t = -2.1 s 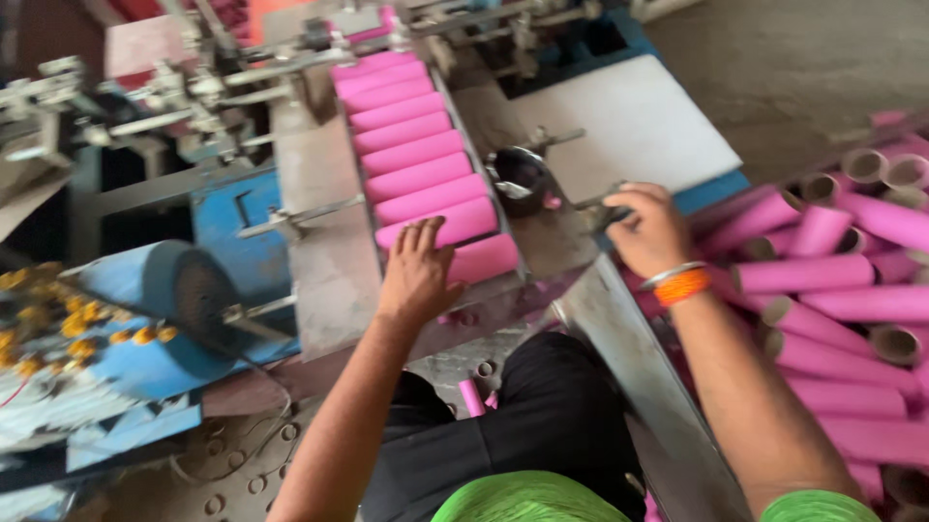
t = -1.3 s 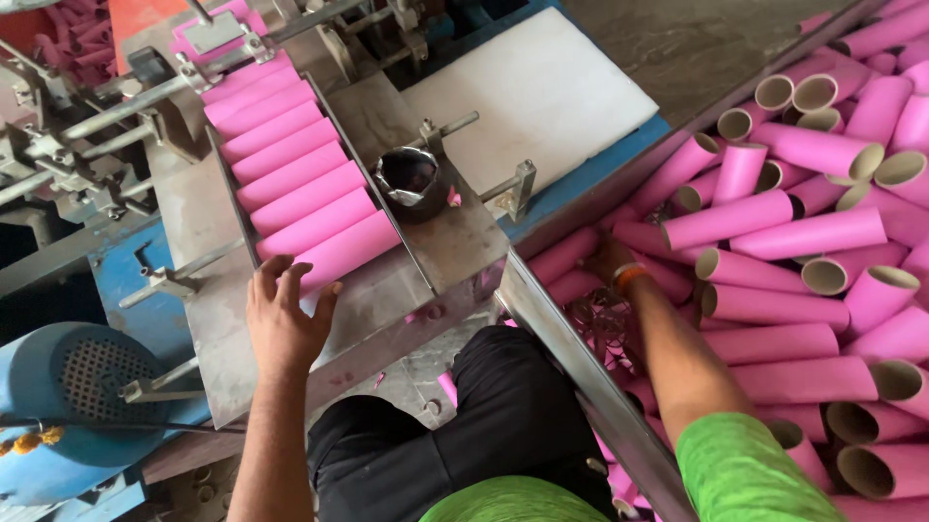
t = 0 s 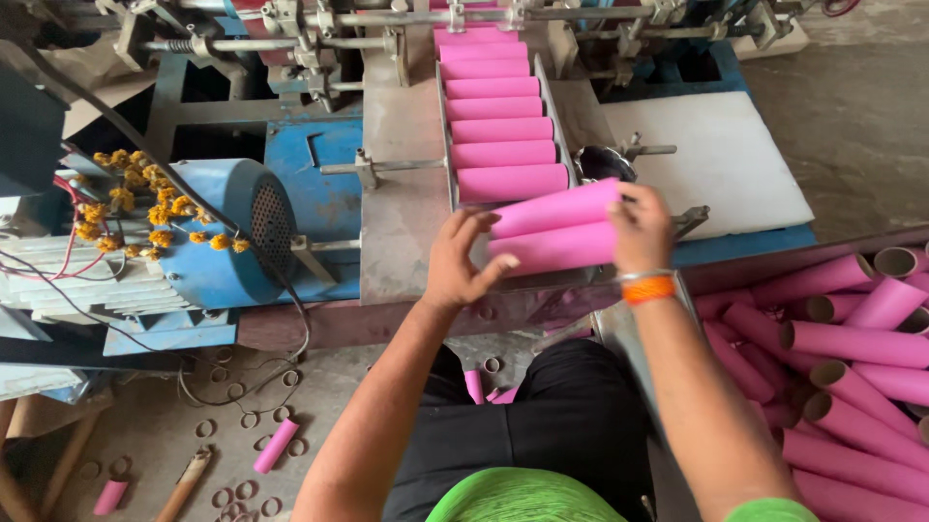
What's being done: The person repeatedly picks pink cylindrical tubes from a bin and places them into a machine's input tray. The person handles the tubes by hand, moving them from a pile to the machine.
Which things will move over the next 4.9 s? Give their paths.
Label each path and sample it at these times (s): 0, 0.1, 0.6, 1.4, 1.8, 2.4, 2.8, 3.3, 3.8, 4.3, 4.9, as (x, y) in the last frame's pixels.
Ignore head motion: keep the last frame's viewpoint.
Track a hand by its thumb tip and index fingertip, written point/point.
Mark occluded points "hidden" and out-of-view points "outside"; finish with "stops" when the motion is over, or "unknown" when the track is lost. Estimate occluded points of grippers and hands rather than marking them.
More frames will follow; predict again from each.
pair of pink tubes: (555, 229) (526, 227) (516, 223) (510, 208) (520, 202) (508, 159) stops
pair of pink tubes: hidden hidden hidden (819, 417) (870, 412) (588, 251) (527, 254) (510, 229) (513, 230) (521, 203) (521, 203)
pair of pink tubes: hidden hidden hidden hidden hidden hidden hidden hidden (805, 354) (795, 350) (776, 342)
left hand: (513, 256)/(497, 224) (517, 269)/(506, 236) (521, 259)/(515, 243) (503, 240)/(488, 222) (515, 241)/(500, 217) (515, 278)/(495, 240) (508, 307)/(505, 255) (502, 283)/(495, 231) (506, 258)/(504, 210) (510, 252)/(504, 216) (511, 248)/(503, 218)
right hand: (603, 207)/(611, 188) (570, 207)/(579, 188) (785, 339)/(798, 332) (801, 398)/(804, 393) (907, 386)/(904, 377) (653, 240)/(657, 222) (582, 244)/(585, 222) (767, 324)/(768, 313) (811, 444)/(860, 439) (850, 362)/(900, 357) (808, 368)/(830, 368)

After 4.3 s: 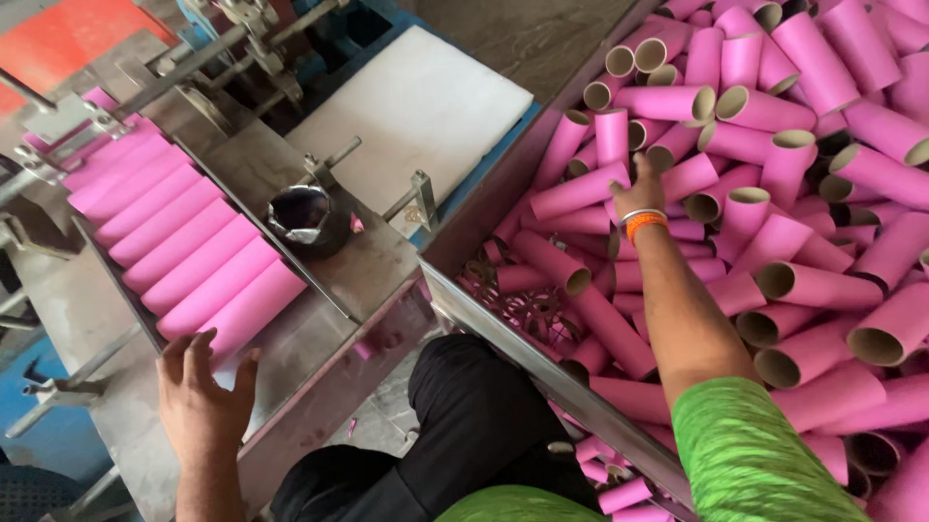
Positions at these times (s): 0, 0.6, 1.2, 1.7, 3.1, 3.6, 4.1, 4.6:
pair of pink tubes: (235, 297) (236, 297) (230, 293) (156, 254) stops
pair of pink tubes: (576, 203) (561, 208) (559, 198) (293, 291) (216, 300) (215, 303) (211, 299) (165, 265)
pair of pink tubes: hidden hidden hidden hidden hidden (552, 305) (621, 323) (386, 215)
left hand: (253, 353)/(212, 333) (249, 350)/(213, 335) (248, 350)/(208, 334) (254, 369)/(183, 334) (225, 354)/(178, 347) (226, 357)/(179, 345) (229, 355)/(183, 346) (210, 355)/(160, 338)
right hand: (610, 184)/(633, 155) (592, 210)/(603, 198) (579, 194)/(600, 163) (318, 245)/(306, 221) (538, 245)/(536, 218) (538, 267)/(533, 257) (568, 262)/(553, 250) (406, 172)/(397, 141)

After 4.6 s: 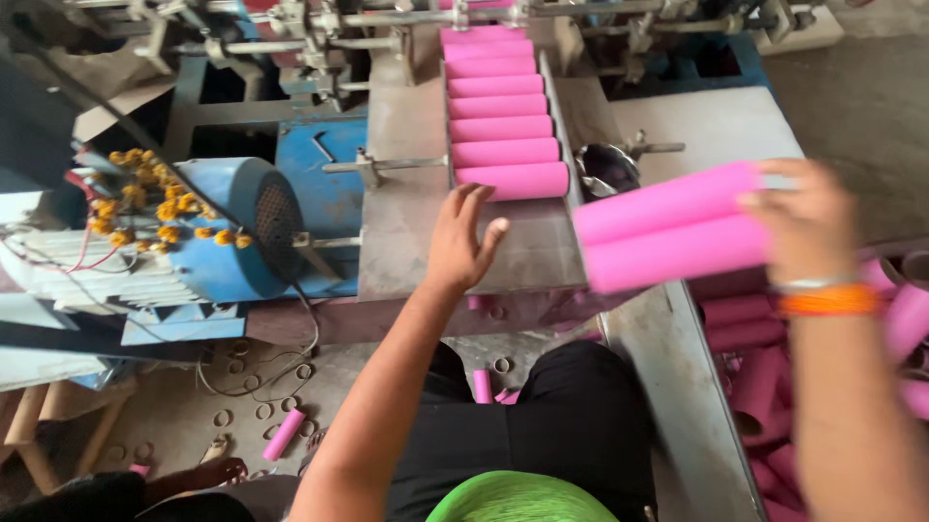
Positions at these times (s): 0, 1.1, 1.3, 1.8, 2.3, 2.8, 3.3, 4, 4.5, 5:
pair of pink tubes: (674, 226) (525, 201) (517, 200) (497, 197) (521, 195) (512, 146) stops
pair of pink tubes: hidden (908, 428) (908, 428) (877, 456) (893, 356) (526, 232) (526, 215) (540, 200) (536, 189) (513, 156)
pair of pink tubes: hidden hidden hidden hidden hidden hidden hidden hidden (728, 352) (694, 244)
left hand: (511, 225)/(489, 187) (497, 247)/(482, 209) (481, 249)/(467, 216) (459, 246)/(441, 218) (492, 239)/(476, 207) (518, 263)/(497, 202) (508, 258)/(494, 196) (495, 252)/(483, 200) (494, 245)/(476, 201) (484, 219)/(455, 177)
right hand: (744, 209)/(761, 180) (898, 464)/(914, 457) outside outside outside (573, 208)/(581, 193) (745, 359)/(759, 358) (655, 326)/(650, 309) (748, 342)/(746, 331) (786, 244)/(804, 214)

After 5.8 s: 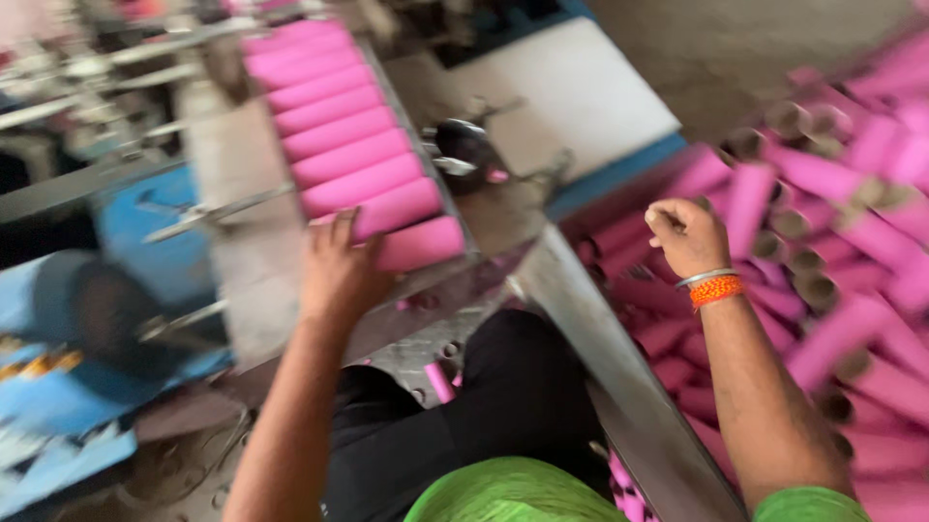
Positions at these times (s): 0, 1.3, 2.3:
pair of pink tubes: (395, 228) (369, 194) (357, 196)
pair of pink tubes: hidden (776, 349) (500, 178)
left hand: (398, 277)/(381, 228) (373, 241)/(340, 212) (336, 236)/(312, 210)
right hand: (644, 219)/(644, 216) (771, 284)/(771, 271) (559, 120)/(551, 93)

